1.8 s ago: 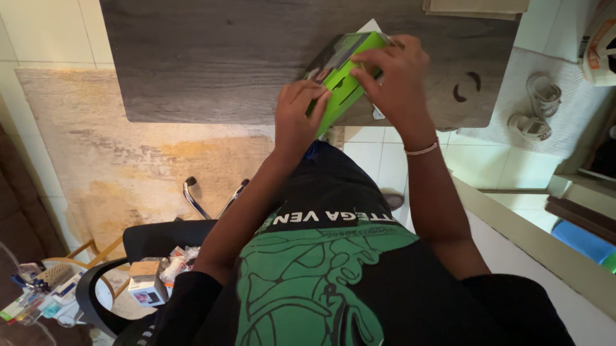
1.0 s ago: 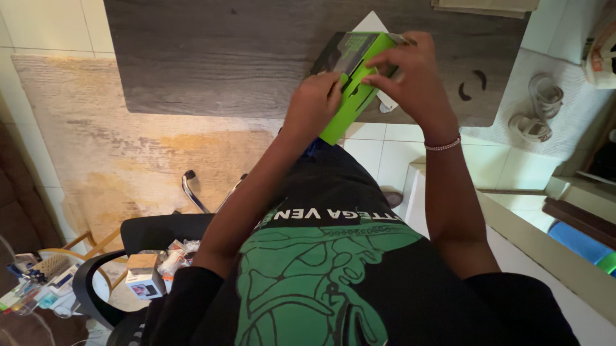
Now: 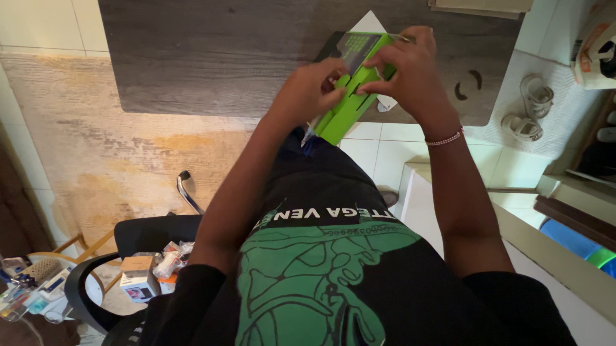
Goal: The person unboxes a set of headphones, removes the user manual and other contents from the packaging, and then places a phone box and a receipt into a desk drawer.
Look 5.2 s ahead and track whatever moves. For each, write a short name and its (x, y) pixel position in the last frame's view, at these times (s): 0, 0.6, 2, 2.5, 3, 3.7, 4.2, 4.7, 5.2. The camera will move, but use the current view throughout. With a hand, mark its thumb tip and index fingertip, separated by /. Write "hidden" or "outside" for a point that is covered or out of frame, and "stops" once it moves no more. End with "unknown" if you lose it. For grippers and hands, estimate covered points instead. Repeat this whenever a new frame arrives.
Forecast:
green headphone box: (352, 85) (347, 79) (340, 81) (337, 74) stops
left hand: (342, 92)/(345, 72) (344, 101)/(336, 92) (336, 97)/(324, 95) (336, 108)/(318, 92) (319, 91)/(309, 97) (321, 83)/(316, 73) (321, 76)/(319, 58) (318, 70)/(319, 61) (315, 75)/(320, 55)
right hand: (363, 94)/(372, 67) (351, 82)/(366, 57) (362, 91)/(350, 69) (362, 88)/(353, 64) (356, 86)/(341, 61) stops

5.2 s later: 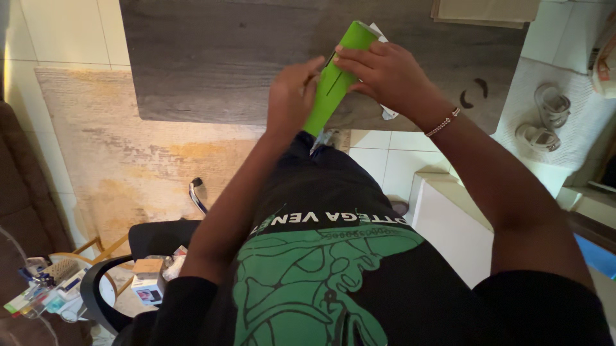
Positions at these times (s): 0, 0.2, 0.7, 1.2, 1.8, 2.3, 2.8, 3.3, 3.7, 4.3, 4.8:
green headphone box: (338, 79) (343, 75) (329, 55) (328, 30) (432, 35) outside (384, 10) (369, 37) (369, 39) (461, 32) outside
left hand: (316, 81)/(320, 62) (332, 90)/(332, 68) (321, 103)/(305, 77) (261, 47)/(274, 46) outside (389, 41)/outside (358, 47)/(369, 9) (367, 75)/(365, 23) (352, 76)/(379, 33) (432, 47)/outside (439, 35)/(429, 13)
right hand: (354, 94)/(338, 64) (353, 92)/(339, 65) (358, 76)/(403, 15) (393, 80)/(384, 56) (424, 114)/(431, 89) (432, 57)/(458, 27) (404, 48)/(411, 37) (387, 38)/(397, 25) (380, 37)/(391, 26) (435, 51)/(476, 6) outside

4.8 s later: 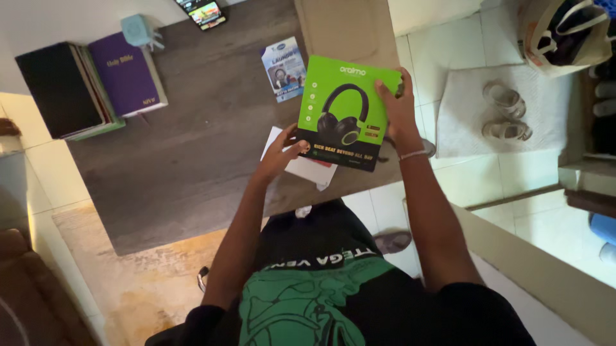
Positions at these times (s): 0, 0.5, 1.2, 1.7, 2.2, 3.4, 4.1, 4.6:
green headphone box: (348, 112) (341, 35) (343, 16) (349, 13) (349, 18) (357, 5) stops
left hand: (304, 143)/(298, 122) (313, 68)/(301, 55) (325, 51)/(305, 37) (336, 61)/(314, 35) (331, 67)/(313, 42) (152, 258)/(169, 216) outside outside
right hand: (377, 83)/(394, 68) outside outside (387, 15)/outside (388, 18)/(399, 2) (252, 186)/(216, 177) outside outside

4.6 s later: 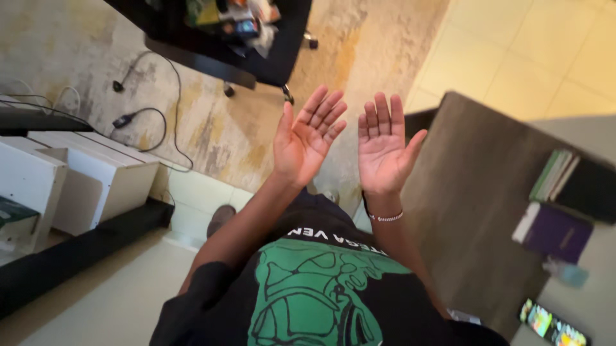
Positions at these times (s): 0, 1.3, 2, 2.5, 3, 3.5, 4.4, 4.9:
white phone box: outside outside outside outside outside outside (265, 155) (295, 224)
left hand: (285, 103)/(324, 88) outside outside outside outside outside (270, 163)/(263, 176) (305, 234)/(303, 243)
right hand: (427, 135)/(395, 100) outside outside outside outside outside (269, 143)/(258, 153) (296, 225)/(292, 231)

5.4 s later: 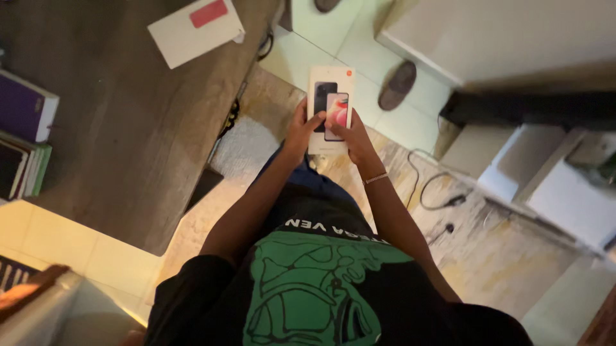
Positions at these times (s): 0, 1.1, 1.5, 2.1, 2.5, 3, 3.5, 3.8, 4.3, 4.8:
white phone box: (330, 110) (344, 48) (335, 44) (336, 42) (339, 29) (346, 36) (323, 56) (313, 75) (289, 77) (292, 94)
left hand: (321, 115)/(316, 98) (300, 52)/(301, 51) (281, 47)/(277, 45) (278, 51)/(274, 50) (310, 79)/(312, 77) (336, 73)/(343, 71) (314, 68)/(306, 74) (299, 89)/(296, 91) (284, 88)/(274, 98) (285, 110)/(281, 112)
right hand: (329, 124)/(334, 108) (344, 46)/(342, 44) (336, 45)/(333, 49) (340, 44)/(340, 46) (342, 30)/(338, 33) (342, 29)/(338, 34) (341, 36)/(336, 37) (337, 21)/(334, 23) (312, 45)/(308, 40) (316, 35)/(316, 28)

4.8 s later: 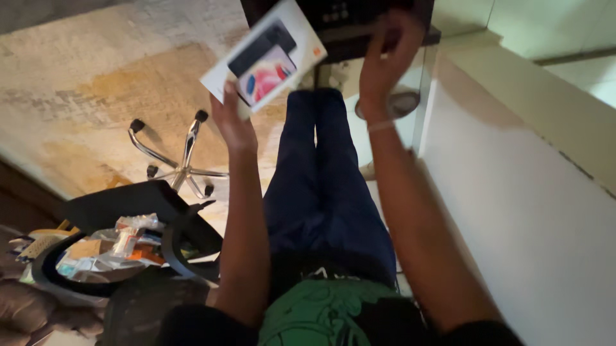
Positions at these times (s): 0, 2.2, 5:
white phone box: (264, 60) (275, 53) hidden
dark wooden desk drawer: (342, 27) outside hidden
left hand: (227, 85)/(223, 69) (242, 68)/(246, 57) outside
right hand: (376, 30)/(388, 21) outside outside

